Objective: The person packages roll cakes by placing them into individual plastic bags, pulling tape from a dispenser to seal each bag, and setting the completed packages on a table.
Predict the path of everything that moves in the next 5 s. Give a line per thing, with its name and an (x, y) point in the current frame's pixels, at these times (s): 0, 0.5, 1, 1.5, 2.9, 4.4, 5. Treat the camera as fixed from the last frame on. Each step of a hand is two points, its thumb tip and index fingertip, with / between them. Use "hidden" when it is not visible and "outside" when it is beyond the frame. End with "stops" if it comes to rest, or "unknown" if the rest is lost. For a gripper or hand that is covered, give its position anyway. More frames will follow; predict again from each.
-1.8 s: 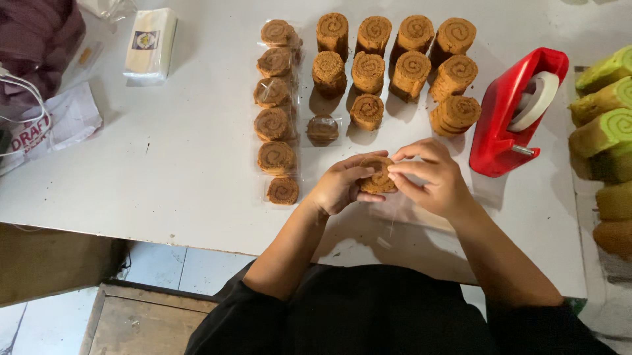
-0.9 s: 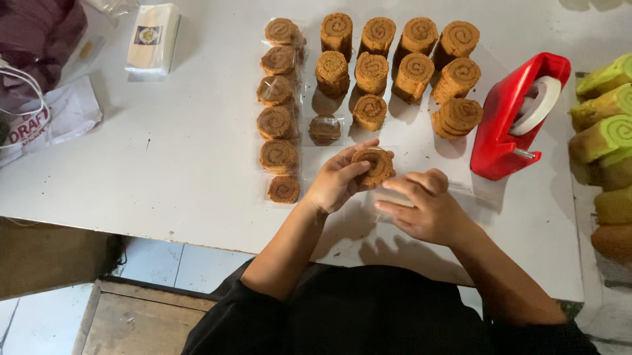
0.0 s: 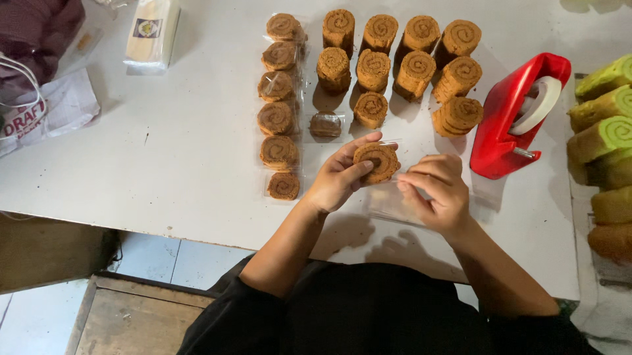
brown roll cake slice: (375, 163) (376, 162) (378, 163) (379, 165) (405, 166) (397, 188) (398, 195)
clear plastic bag: (376, 163) (379, 162) (381, 163) (384, 164) (408, 166) (399, 188) (399, 194)
left hand: (372, 165)/(379, 134) (371, 167)/(382, 137) (372, 170)/(384, 139) (374, 165)/(386, 136) (403, 161)/(399, 159) (399, 190)/(397, 179) (403, 201)/(402, 187)
right hand: (398, 183)/(396, 180) (395, 160)/(402, 164) (399, 159)/(408, 169) (396, 165)/(408, 146) (524, 140)/(526, 144) (421, 194)/(408, 165) (409, 193)/(409, 174)

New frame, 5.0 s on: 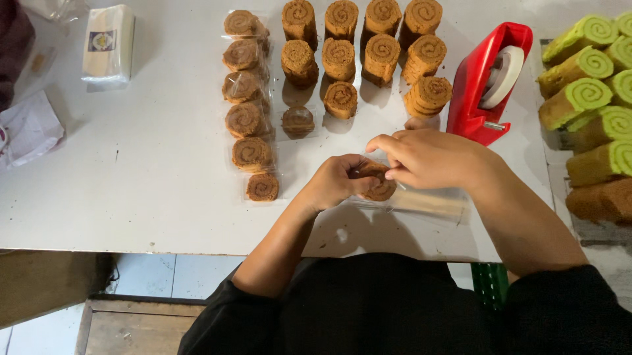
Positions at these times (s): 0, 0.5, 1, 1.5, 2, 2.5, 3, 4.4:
brown roll cake slice: (375, 182) (375, 179) (373, 175) (374, 173) (376, 176) (346, 144) (314, 112) (294, 114)
clear plastic bag: (376, 181) (375, 179) (374, 175) (374, 173) (376, 175) (347, 145) (313, 112) (295, 114)
left hand: (382, 188)/(380, 174) (384, 182)/(385, 169) (382, 173)/(380, 161) (378, 170)/(377, 160) (377, 174)/(379, 163) (346, 145)/(340, 137) (300, 147)/(285, 123) (371, 163)/(356, 147)
right hand: (385, 179)/(383, 160) (384, 178)/(377, 152) (384, 166)/(376, 150) (382, 162)/(377, 147) (381, 166)/(372, 152) (359, 145)/(361, 134) (297, 113)/(317, 102) (409, 157)/(400, 153)

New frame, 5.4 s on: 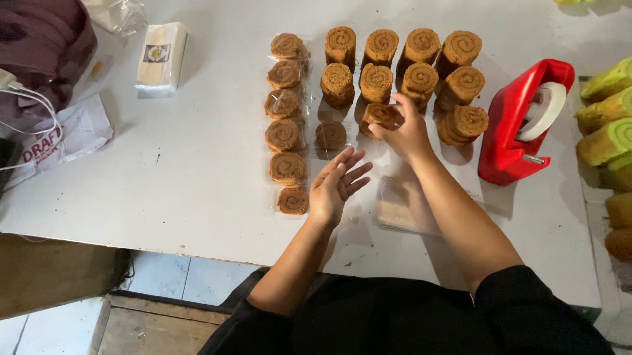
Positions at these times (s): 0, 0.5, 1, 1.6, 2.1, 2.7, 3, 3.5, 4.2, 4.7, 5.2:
brown roll cake slice: (380, 116) (386, 172) (389, 174) (388, 180) (389, 187) (385, 176) (388, 177) (390, 178) (387, 176) (389, 182) (394, 190)
clear plastic bag: (346, 187) (365, 184) (376, 181) (384, 183) (387, 189) (386, 175) (389, 176) (394, 177) (389, 176) (389, 183) (390, 190)
left hand: (342, 167)/(350, 149) (359, 167)/(372, 148) (362, 163)/(384, 151) (368, 168)/(390, 162) (383, 173)/(394, 164) (381, 176)/(384, 154) (383, 179)/(386, 153) (387, 184)/(393, 154) (379, 176)/(385, 153) (386, 184)/(393, 157) (388, 188)/(399, 165)
right hand: (373, 129)/(393, 95) (386, 195)/(392, 141) (388, 192)/(388, 139) (406, 176)/(405, 177) (405, 187)/(403, 192) (402, 216)/(397, 215) (403, 213)/(401, 208) (404, 179)/(416, 183) (387, 222)/(386, 220) (390, 195)/(393, 193) (391, 193)/(403, 193)

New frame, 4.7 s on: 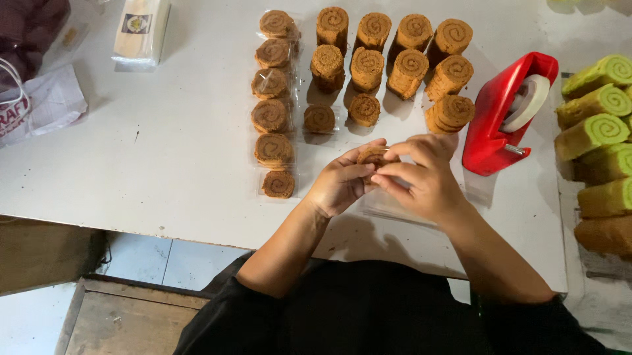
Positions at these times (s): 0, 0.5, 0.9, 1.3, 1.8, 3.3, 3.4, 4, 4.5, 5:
brown roll cake slice: (376, 164) (381, 171) (382, 171) (382, 171) (380, 175) (385, 172) (383, 172) (384, 159) (387, 159) (417, 171)
clear plastic bag: (376, 165) (377, 171) (375, 171) (376, 171) (375, 175) (384, 172) (383, 172) (383, 159) (387, 159) (416, 171)
left hand: (373, 166)/(381, 140) (375, 169)/(387, 148) (364, 157)/(385, 148) (364, 154)/(392, 147) (361, 145)/(392, 150) (381, 169)/(382, 150) (379, 167)/(380, 151) (383, 164)/(372, 141) (389, 160)/(385, 145) (420, 172)/(415, 157)
right hand: (376, 175)/(380, 173) (378, 173)/(389, 173) (378, 171)/(391, 173) (381, 169)/(393, 172) (379, 174)/(392, 177) (389, 173)/(406, 137) (391, 172)/(405, 140) (394, 160)/(399, 148) (404, 158)/(415, 152) (520, 137)/(519, 142)

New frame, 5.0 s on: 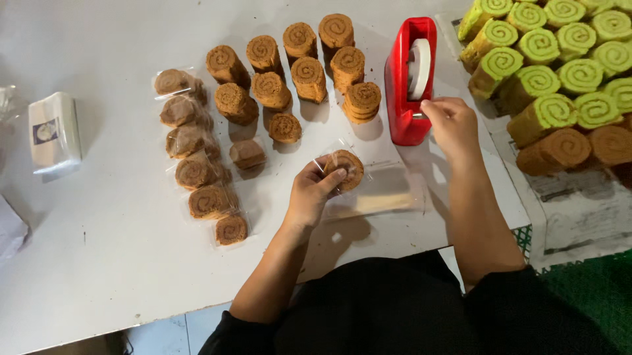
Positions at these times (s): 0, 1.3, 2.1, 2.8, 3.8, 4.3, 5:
brown roll cake slice: (344, 170) (316, 186) (307, 185) (302, 167) (234, 140) stops
clear plastic bag: (343, 170) (313, 186) (304, 185) (297, 168) (229, 142) (235, 143) (235, 143)
left hand: (344, 171)/(338, 157) (328, 182)/(320, 166) (316, 182)/(308, 166) (301, 169)/(298, 159) (263, 177)/(252, 170) (265, 171)/(252, 166) (326, 165)/(320, 157)
right hand: (423, 101)/(426, 106) (334, 185)/(314, 147) (319, 182)/(309, 148) (321, 164)/(321, 158) (241, 139)/(239, 129) (257, 120)/(247, 121) (353, 165)/(351, 163)

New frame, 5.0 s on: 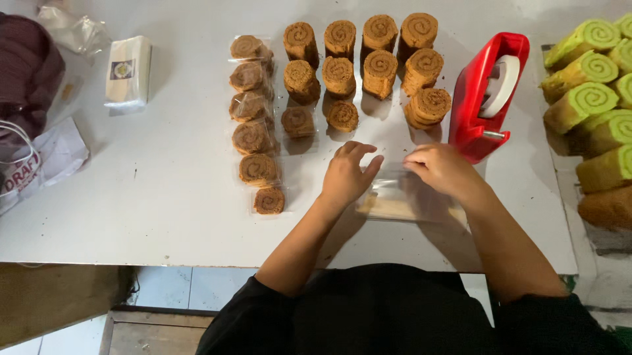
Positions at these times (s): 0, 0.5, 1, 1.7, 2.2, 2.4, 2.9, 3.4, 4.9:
brown roll cake slice: (342, 114) (342, 114) (342, 114) (344, 114) (361, 146) (362, 144) (364, 152) (367, 157) (359, 154)
clear plastic bag: (393, 177) (395, 162) (351, 155) (328, 174) (345, 163) (349, 160) (362, 159) (366, 159) (360, 156)
left hand: (381, 162)/(375, 153) (391, 169)/(362, 136) (335, 145)/(339, 135) (320, 146)/(319, 128) (338, 153)/(348, 122) (340, 156)/(356, 123) (351, 156)/(360, 129) (367, 162)/(365, 135) (353, 153)/(355, 131)
right hand: (407, 169)/(405, 166) (415, 154)/(410, 149) (360, 107)/(364, 105) (340, 130)/(353, 90) (362, 166)/(364, 109) (365, 164)/(358, 111) (390, 107)/(392, 89) (381, 127)/(380, 118) (375, 176)/(372, 171)

